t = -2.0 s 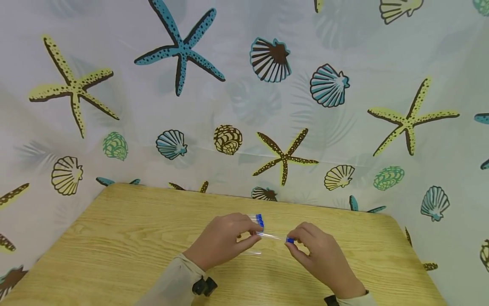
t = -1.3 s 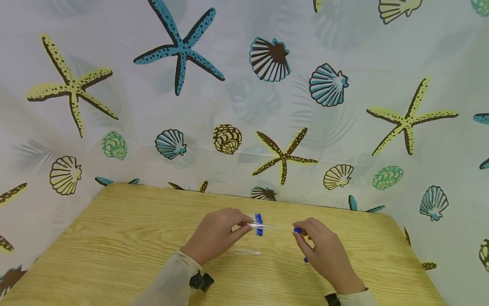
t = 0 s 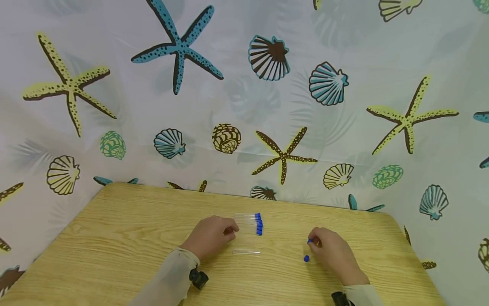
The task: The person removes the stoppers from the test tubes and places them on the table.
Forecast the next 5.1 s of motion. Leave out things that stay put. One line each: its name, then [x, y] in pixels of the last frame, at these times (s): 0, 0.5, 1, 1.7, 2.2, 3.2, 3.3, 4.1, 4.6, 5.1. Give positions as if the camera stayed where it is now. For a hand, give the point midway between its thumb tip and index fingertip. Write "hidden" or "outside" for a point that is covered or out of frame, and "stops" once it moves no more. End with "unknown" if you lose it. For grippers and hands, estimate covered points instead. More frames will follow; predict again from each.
clear test tube: [247, 234] [248, 236] [247, 240] [246, 246] stops
blue stopper: [309, 241] [310, 241] [311, 243] [308, 251] stops
left hand: [225, 225] [226, 227] [226, 230] [225, 235] [226, 235] [223, 226] [223, 222] [223, 214] [225, 220] [229, 221]

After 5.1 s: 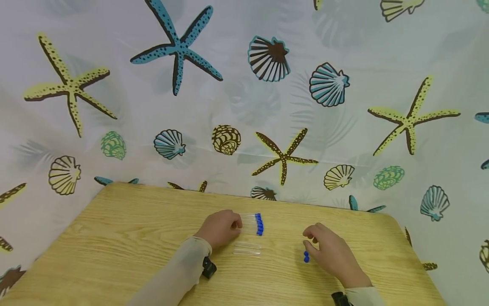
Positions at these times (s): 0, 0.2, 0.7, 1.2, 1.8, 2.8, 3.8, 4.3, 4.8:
clear test tube: [247, 233] [247, 232] [248, 230] [258, 230] [271, 236] stops
blue stopper: [260, 234] [259, 233] [260, 231] [273, 231] [287, 239] stops
left hand: [229, 221] [228, 222] [226, 222] [235, 223] [245, 227] stops
right hand: [284, 232] [283, 232] [282, 233] [273, 230] [268, 231] stops

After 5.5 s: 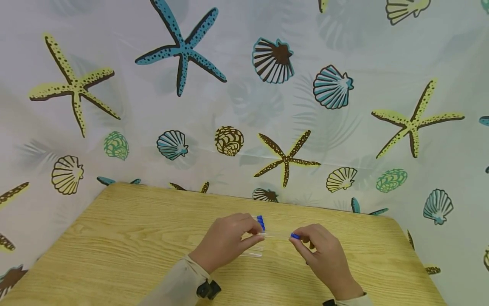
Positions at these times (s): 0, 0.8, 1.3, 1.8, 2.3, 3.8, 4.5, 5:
clear test tube: [277, 235] [276, 235] [278, 235] [275, 237] [277, 236] [256, 228] [253, 229] [250, 231]
blue stopper: [295, 235] [293, 238] [295, 236] [292, 239] [293, 238] [310, 233] [314, 235] [316, 239]
left hand: [248, 228] [250, 226] [250, 228] [250, 227] [250, 228] [234, 221] [233, 221] [229, 222]
right hand: [274, 229] [273, 230] [274, 228] [271, 231] [273, 230] [289, 227] [292, 229] [296, 233]

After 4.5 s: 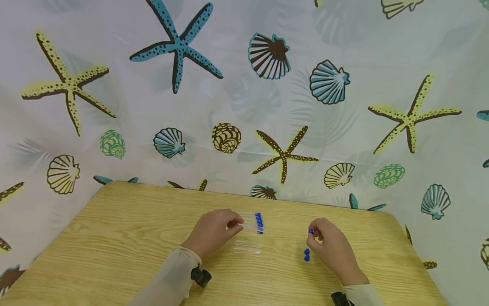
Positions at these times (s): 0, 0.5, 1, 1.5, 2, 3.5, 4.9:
clear test tube: [251, 226] [249, 229] [247, 233] [248, 240] stops
blue stopper: [312, 231] [314, 235] [314, 244] [312, 248] [311, 248] [306, 250] [306, 250]
left hand: [231, 219] [228, 220] [225, 224] [226, 229] [227, 230] [226, 225] [212, 201]
right hand: [291, 226] [294, 230] [293, 237] [292, 241] [291, 241] [291, 238] [287, 219]

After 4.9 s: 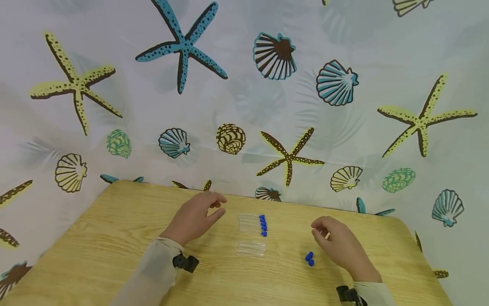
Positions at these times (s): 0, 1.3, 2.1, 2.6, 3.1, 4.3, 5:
clear test tube: [251, 232] [251, 232] [250, 232] [245, 228] [256, 227] [273, 236] [273, 238]
blue stopper: [264, 234] [264, 234] [262, 233] [259, 229] [271, 229] [291, 239] [291, 238]
left hand: [215, 202] [230, 222] [227, 224] [224, 222] [230, 223] [244, 229] [246, 229]
right hand: [292, 222] [284, 235] [284, 236] [284, 237] [277, 233] [272, 233] [272, 231]

